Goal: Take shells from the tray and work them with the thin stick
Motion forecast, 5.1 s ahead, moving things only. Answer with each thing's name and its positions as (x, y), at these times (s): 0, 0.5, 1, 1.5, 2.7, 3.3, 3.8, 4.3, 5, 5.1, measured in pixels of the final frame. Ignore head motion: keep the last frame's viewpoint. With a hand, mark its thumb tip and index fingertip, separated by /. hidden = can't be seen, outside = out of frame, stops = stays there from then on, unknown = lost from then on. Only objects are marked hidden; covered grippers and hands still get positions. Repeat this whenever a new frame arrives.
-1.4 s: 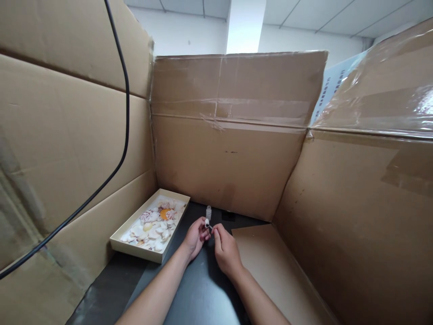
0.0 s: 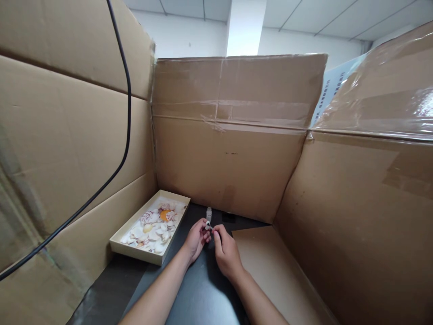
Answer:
thin stick with dark tip: (211, 228) (213, 226) (217, 228) (214, 229) (214, 229) (214, 229) (214, 228) (219, 224) (219, 223) (216, 225)
flat round white shell: hidden hidden hidden hidden hidden hidden (177, 221) (208, 230) stops
left hand: (208, 224)/(207, 226) (209, 224)/(206, 225) (214, 223)/(212, 230) (167, 219)/(166, 224) (147, 241)/(160, 230) (153, 230)/(155, 230) (181, 214)/(176, 219) (208, 235)/(207, 234) (205, 230)/(205, 230) (206, 229)/(206, 229)
right hand: (215, 232)/(210, 236) (216, 231)/(211, 234) (220, 230)/(216, 234) (217, 232)/(214, 237) (218, 232)/(215, 236) (218, 231)/(216, 236) (218, 231)/(216, 233) (222, 229)/(220, 228) stops

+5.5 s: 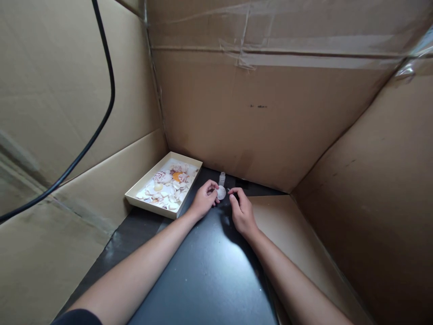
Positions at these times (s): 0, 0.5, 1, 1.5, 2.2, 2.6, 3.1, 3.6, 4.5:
thin stick with dark tip: (228, 190) (228, 168) (222, 169) (225, 174) (231, 183) (226, 190) (228, 192) stops
right hand: (233, 195)/(229, 195) (232, 157)/(230, 164) (221, 162)/(221, 168) (221, 166)/(221, 171) (240, 175)/(236, 179) (235, 189)/(231, 188) (234, 191)/(231, 191) (233, 192)/(232, 191) (231, 194)/(229, 193)

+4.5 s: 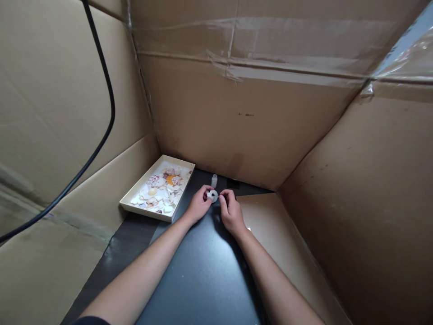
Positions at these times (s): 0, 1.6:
left hand: (211, 198)/(214, 191) (217, 203)/(220, 197)

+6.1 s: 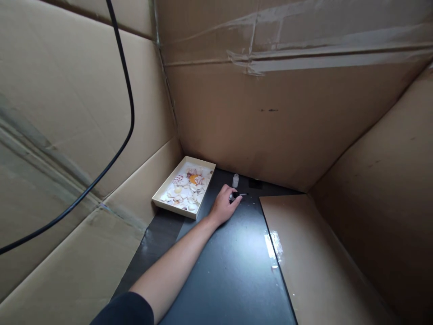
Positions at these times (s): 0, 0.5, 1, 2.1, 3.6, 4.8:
left hand: (241, 198)/(238, 195) (240, 197)/(239, 194) (239, 198)/(238, 196) (231, 194)/(233, 185) (233, 198)/(232, 187) (235, 196)/(233, 187)

